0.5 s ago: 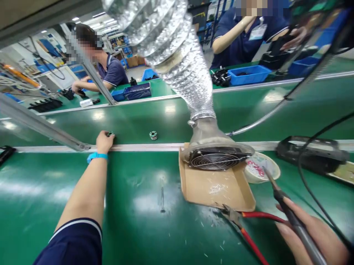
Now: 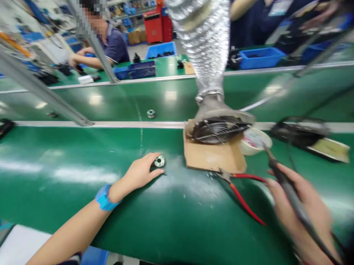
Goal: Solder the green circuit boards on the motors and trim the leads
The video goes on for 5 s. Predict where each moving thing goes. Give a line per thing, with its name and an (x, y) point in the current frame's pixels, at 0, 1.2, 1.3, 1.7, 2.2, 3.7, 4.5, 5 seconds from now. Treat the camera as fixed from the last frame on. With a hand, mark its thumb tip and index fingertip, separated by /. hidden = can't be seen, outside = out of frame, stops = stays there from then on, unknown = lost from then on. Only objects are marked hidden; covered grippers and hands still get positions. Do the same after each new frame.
soldering iron: (290, 193) (253, 226) (252, 226) (252, 224) (246, 220) outside outside (272, 248)
motor with green circuit board: (159, 162) (203, 218) (203, 219) (202, 217) (202, 217) (201, 195) stops
thin solder wire: hidden (170, 180) (170, 180) (170, 180) (170, 180) (174, 148) (163, 163) (163, 163)
left hand: (161, 170)/(161, 158) (218, 241)/(219, 212) (219, 241)/(220, 214) (210, 234)/(219, 209) (212, 234)/(216, 211) (186, 191)/(194, 172) (192, 198)/(205, 183) (196, 200)/(205, 188)
right hand: (262, 180)/(267, 164) (219, 215)/(214, 190) (219, 215)/(213, 190) (220, 215)/(214, 188) (215, 212)/(211, 189) (233, 235)/(238, 227) (230, 235)/(231, 225) (236, 223)/(233, 219)

